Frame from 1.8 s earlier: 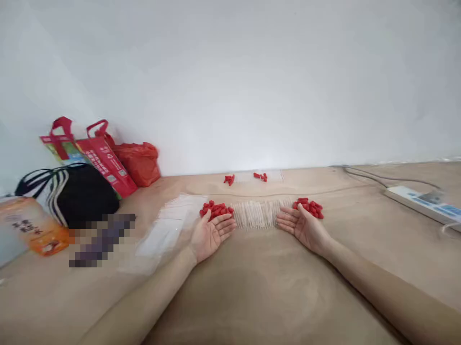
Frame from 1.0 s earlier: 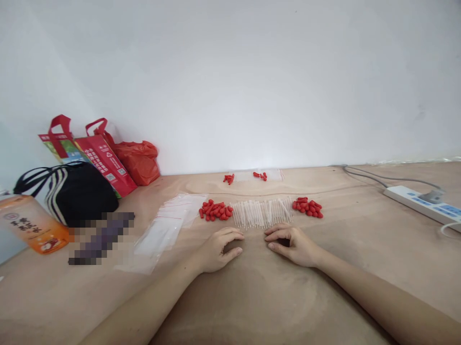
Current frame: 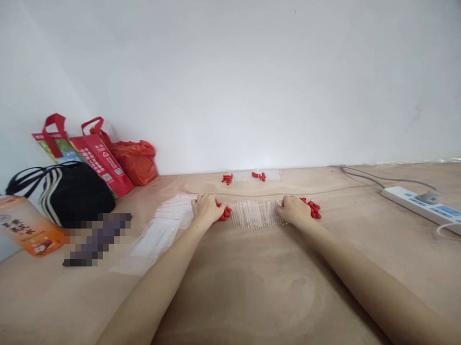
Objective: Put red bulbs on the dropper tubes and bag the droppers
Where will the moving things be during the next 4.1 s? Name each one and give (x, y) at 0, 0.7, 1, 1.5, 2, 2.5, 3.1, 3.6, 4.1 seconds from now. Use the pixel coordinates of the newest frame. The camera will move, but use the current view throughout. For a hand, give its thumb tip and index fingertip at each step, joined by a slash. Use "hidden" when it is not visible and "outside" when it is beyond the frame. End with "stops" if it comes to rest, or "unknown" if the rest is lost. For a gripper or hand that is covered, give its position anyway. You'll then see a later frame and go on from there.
red rubber bulb: hidden (238, 198) (240, 215) (246, 225) (246, 225) (247, 230) (247, 236) stops
clear dropper tube: hidden (277, 203) (266, 217) (260, 225) (259, 225) (258, 231) (261, 237) stops
left hand: (225, 203)/(219, 208) (237, 200)/(236, 200) (241, 220)/(245, 214) (249, 228)/(251, 225) (249, 228)/(253, 226) (252, 232)/(253, 234) (254, 238)/(253, 240) stops
right hand: (280, 206)/(283, 207) (279, 201)/(281, 203) (272, 219)/(268, 218) (267, 228)/(262, 228) (266, 228)/(261, 228) (265, 235)/(259, 234) (266, 236)/(260, 238) (265, 237)/(260, 240) (264, 237)/(263, 243)

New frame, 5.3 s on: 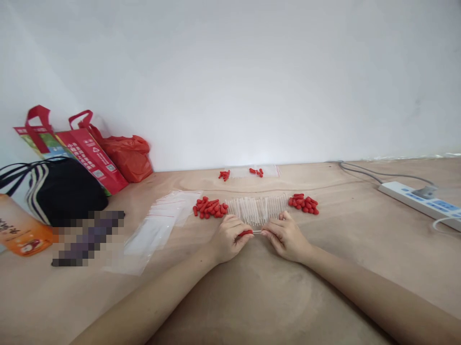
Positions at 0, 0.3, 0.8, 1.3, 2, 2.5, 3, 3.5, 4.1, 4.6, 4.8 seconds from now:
red rubber bulb: (246, 233) (247, 235) (247, 235) (245, 236) (274, 204) (289, 188) (310, 192) hidden hidden (311, 193) (311, 193)
clear dropper tube: (259, 232) (259, 234) (258, 235) (256, 236) (281, 212) (295, 198) (318, 201) hidden hidden (321, 207) (321, 207)
red rubber bulb: hidden hidden hidden hidden hidden hidden hidden hidden (296, 196) (261, 223) (262, 224)
left hand: (253, 235)/(252, 237) (254, 236)/(252, 238) (253, 236)/(251, 238) (250, 238)/(250, 240) (237, 220)/(241, 215) (236, 220)/(238, 215) (236, 221)/(237, 215) (235, 221)/(236, 214) (226, 213)/(226, 207) (238, 214)/(234, 212) (239, 208)/(235, 206)
right hand: (264, 232)/(263, 237) (263, 233)/(263, 239) (263, 233)/(260, 236) (260, 241)/(258, 239) unknown

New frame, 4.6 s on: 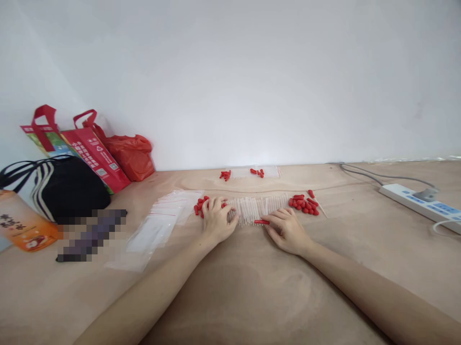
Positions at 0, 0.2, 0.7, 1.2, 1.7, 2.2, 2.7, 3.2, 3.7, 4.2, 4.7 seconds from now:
red rubber bulb: (261, 222) (263, 224) (263, 224) (266, 220) (265, 223) (264, 225) (264, 228) (263, 229) (262, 230) (269, 212) (297, 188)
clear dropper tube: hidden hidden hidden (240, 218) (246, 223) (251, 225) (252, 228) (252, 229) (253, 231) (253, 219) (299, 210)
left hand: (238, 213)/(235, 212) (240, 207)/(236, 206) (241, 205)/(236, 204) (238, 216)/(241, 216) (239, 223)/(248, 223) (244, 227)/(252, 225) (245, 228)/(253, 227) (248, 232)/(253, 230) (251, 233)/(254, 232) (249, 227)/(251, 217) (241, 219)/(242, 213)
right hand: (269, 227)/(261, 221) (270, 230)/(261, 225) (270, 229)/(264, 225) (269, 224)/(262, 218) (264, 226)/(258, 224) (262, 229)/(257, 228) (264, 231)/(258, 231) (262, 233)/(258, 232) (260, 234)/(256, 233) (268, 215)/(266, 212) (295, 190)/(294, 184)

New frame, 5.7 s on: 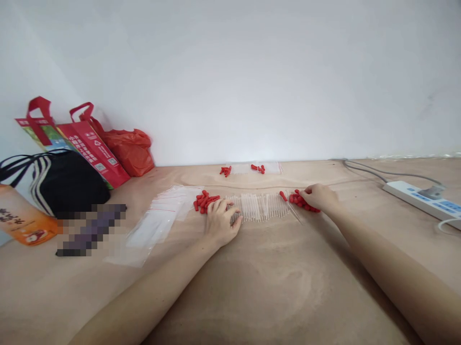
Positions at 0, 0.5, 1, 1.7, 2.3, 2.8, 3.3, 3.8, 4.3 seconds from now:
red rubber bulb: hidden hidden hidden (301, 181) (273, 216) (265, 222) (264, 223) (264, 226) (263, 229)
clear dropper tube: hidden hidden hidden hidden (248, 219) (249, 223) (251, 223) (253, 225) (253, 228)
left hand: (239, 217)/(240, 213) (240, 217)/(240, 215) (243, 216)/(242, 215) (271, 203)/(265, 201) (245, 219)/(247, 220) (245, 224)/(248, 224) (246, 225)/(250, 224) (247, 227)/(253, 225) (246, 230)/(255, 229)
right hand: (301, 193)/(303, 199) (297, 193)/(302, 193) (299, 193)/(299, 193) (302, 185)/(298, 176) (272, 218)/(271, 211) (267, 226)/(259, 224) (264, 227)/(257, 225) (262, 228)/(259, 228) (262, 232)/(258, 231)

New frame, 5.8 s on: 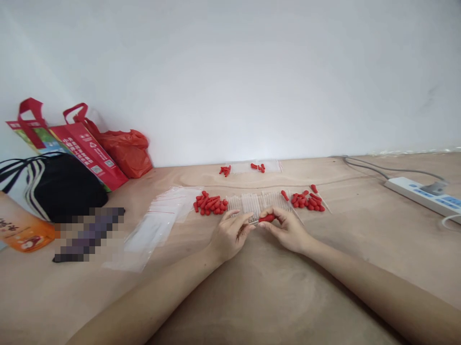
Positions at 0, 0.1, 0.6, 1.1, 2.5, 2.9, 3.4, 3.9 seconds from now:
red rubber bulb: (267, 218) (268, 213) (298, 189) (306, 189) (307, 192) stops
clear dropper tube: (252, 222) (251, 219) (301, 211) (308, 209) stops
left hand: (252, 227)/(255, 217) (252, 227)/(250, 210) (251, 227)/(252, 217) (251, 228)/(253, 223) (247, 201)/(240, 203) (248, 199)/(240, 200) (242, 216)/(251, 212) (242, 218)/(252, 216)
right hand: (260, 224)/(259, 220) (265, 214)/(264, 210) (296, 194)/(297, 188) (303, 191)/(305, 187) (270, 223)/(271, 220) (270, 221)/(265, 212) (270, 218)/(262, 210) (266, 220)/(258, 218)

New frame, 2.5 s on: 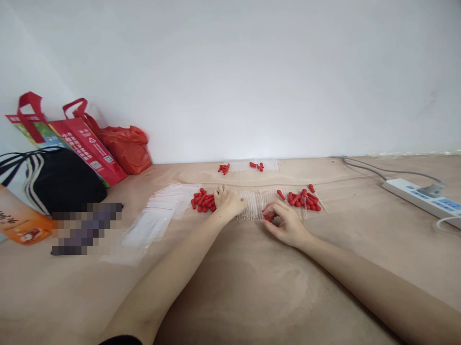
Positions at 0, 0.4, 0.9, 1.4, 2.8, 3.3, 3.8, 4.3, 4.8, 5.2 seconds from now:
red rubber bulb: (268, 218) (266, 214) (264, 215) (260, 215) (261, 223) (262, 216) (294, 174) (303, 188) stops
clear dropper tube: hidden hidden (244, 214) (246, 215) (249, 222) (248, 217) (298, 197) (310, 208) stops
left hand: (243, 200)/(236, 202) (245, 198)/(237, 199) (237, 214)/(247, 211) (237, 216)/(248, 214) (242, 224)/(253, 224) (246, 221)/(254, 220) (248, 220)/(251, 212) (245, 218)/(248, 217) (241, 215)/(239, 214) (247, 199)/(242, 196)
right hand: (266, 221)/(266, 219) (266, 219)/(261, 210) (265, 217)/(258, 209) (261, 219)/(254, 216) (257, 227)/(256, 225) (257, 221)/(256, 220) (289, 180)/(290, 177) (297, 191)/(302, 187) (293, 203)/(293, 204) (293, 193)/(294, 195)

